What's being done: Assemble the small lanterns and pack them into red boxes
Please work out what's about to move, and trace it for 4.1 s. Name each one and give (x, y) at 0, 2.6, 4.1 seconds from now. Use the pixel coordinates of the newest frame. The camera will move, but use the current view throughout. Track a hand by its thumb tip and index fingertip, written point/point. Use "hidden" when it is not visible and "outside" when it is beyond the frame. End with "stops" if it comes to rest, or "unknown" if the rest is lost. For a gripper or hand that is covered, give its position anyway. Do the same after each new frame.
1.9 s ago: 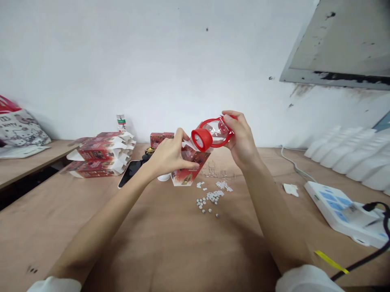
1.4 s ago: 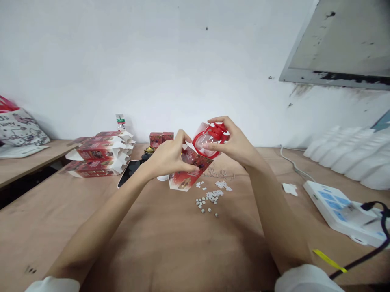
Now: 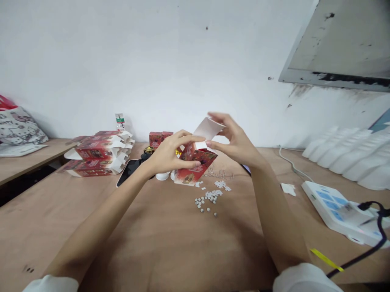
red cardboard lantern box: (196, 161) (179, 141) (179, 141)
small white lantern: hidden (182, 172) (170, 176)
left hand: (199, 163)/(205, 143) (210, 280)/(207, 271) (174, 181)/(174, 171)
right hand: (205, 143)/(205, 115) (189, 166)/(183, 164) (193, 203)/(187, 191)

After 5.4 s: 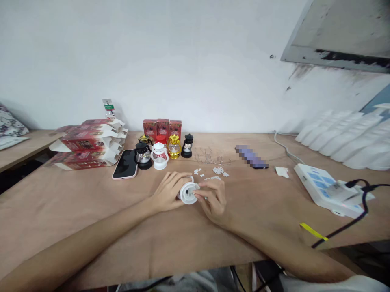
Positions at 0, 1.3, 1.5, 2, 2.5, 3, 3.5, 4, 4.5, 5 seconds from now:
small white lantern: (188, 192) (186, 187) (187, 188) (186, 187) (187, 187) (189, 192) (190, 193) (190, 194) (189, 191) (186, 184)
left hand: (189, 197)/(192, 183) (186, 193)/(189, 177) (186, 194)/(189, 178) (187, 194)/(189, 178) (186, 193)/(189, 178) (191, 198)/(191, 183) (192, 199)/(191, 183) (192, 199)/(191, 185) (192, 198)/(191, 182) (186, 191)/(186, 177)
right hand: (199, 195)/(194, 194) (207, 199)/(201, 203) (206, 199)/(201, 202) (204, 198)/(201, 203) (200, 199)/(200, 204) (202, 193)/(197, 194) (204, 192)/(196, 192) (202, 193)/(195, 194) (200, 197)/(193, 191) (213, 179)/(205, 172)

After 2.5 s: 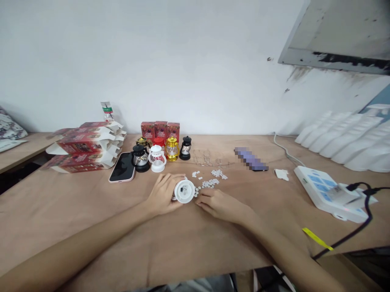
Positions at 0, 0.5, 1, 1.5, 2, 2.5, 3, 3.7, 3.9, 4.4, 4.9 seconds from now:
silver button battery: hidden hidden hidden hidden hidden hidden hidden (198, 187) (192, 193) (192, 195) (189, 195)
left hand: (183, 196)/(186, 181) (189, 202)/(189, 186) (190, 202)/(189, 186) (190, 202)/(189, 188) (189, 201)/(188, 185) (183, 194)/(184, 180) (185, 194)/(184, 181) (186, 196)/(185, 182) (187, 198)/(186, 183) stops
right hand: (198, 202)/(198, 207) (199, 197)/(194, 197) (201, 195)/(193, 196) (199, 197)/(192, 198) (197, 201)/(190, 194) (211, 182)/(203, 175) (211, 185)/(204, 180) (201, 192)/(198, 189) (198, 197)/(193, 195) (198, 200)/(189, 198) (197, 202)/(187, 197)

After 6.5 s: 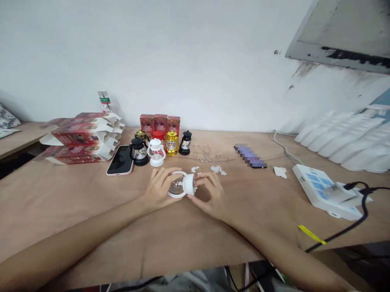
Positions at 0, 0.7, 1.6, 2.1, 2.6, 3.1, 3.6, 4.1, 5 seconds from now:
small white battery cover: hidden hidden hidden hidden hidden (201, 171) (191, 185) (190, 188) (191, 191)
right hand: (190, 193)/(194, 189) (190, 193)/(193, 186) (196, 190)/(195, 184) (203, 175)/(198, 172) (205, 175)/(199, 175) (206, 175)/(198, 171) (197, 188)/(193, 189) (195, 187)/(193, 188) (205, 175)/(202, 176)

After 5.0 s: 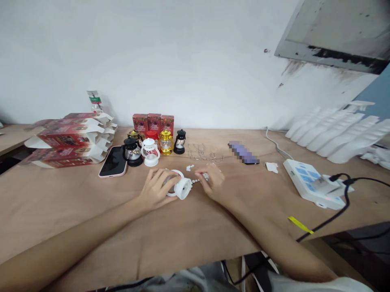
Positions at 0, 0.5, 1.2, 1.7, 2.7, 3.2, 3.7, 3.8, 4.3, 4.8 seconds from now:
small white lantern: (180, 187) (180, 187) (173, 184) (168, 168) (174, 170) (174, 170) (176, 173) stops
thin wire lantern handle: hidden hidden (222, 158) (200, 168) (196, 175) stops
small white battery cover: (186, 191) (186, 191) (175, 186) hidden hidden hidden hidden hidden hidden hidden
left hand: (182, 191)/(181, 180) (181, 192)/(182, 181) (176, 189)/(177, 172) (167, 169)/(157, 159) (170, 169)/(162, 164) (169, 168)/(163, 164) (171, 170)/(165, 166) stops
right hand: (199, 174)/(196, 175) (220, 162)/(218, 158) (227, 152)/(225, 148) (204, 168)/(202, 167) (200, 188)/(192, 169) (198, 178)/(196, 161) (191, 182)/(188, 167) stops

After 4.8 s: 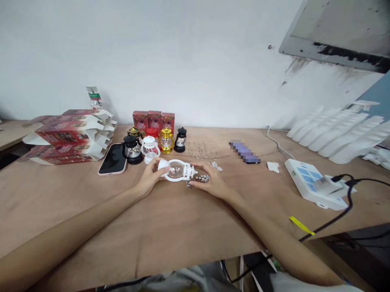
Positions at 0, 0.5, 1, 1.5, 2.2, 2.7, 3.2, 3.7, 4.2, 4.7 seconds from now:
thin wire lantern handle: (196, 173) (196, 173) (196, 173) (197, 174) (197, 170) (199, 163) (195, 164) (187, 169) hidden hidden
left hand: (171, 167)/(165, 163) (171, 167)/(165, 164) (171, 167)/(166, 164) (172, 169)/(166, 164) (166, 169)/(165, 163) (168, 171)/(162, 163) (176, 177)/(164, 168) (172, 174)/(161, 162) (173, 175)/(166, 162) (174, 177)/(163, 168)
right hand: (190, 182)/(190, 166) (190, 182)/(191, 165) (190, 182)/(190, 166) (191, 184)/(191, 170) (192, 184)/(192, 165) (199, 171)/(202, 157) (202, 168)/(203, 160) (192, 181)/(182, 179) (182, 199)/(171, 197) (184, 194)/(173, 187)

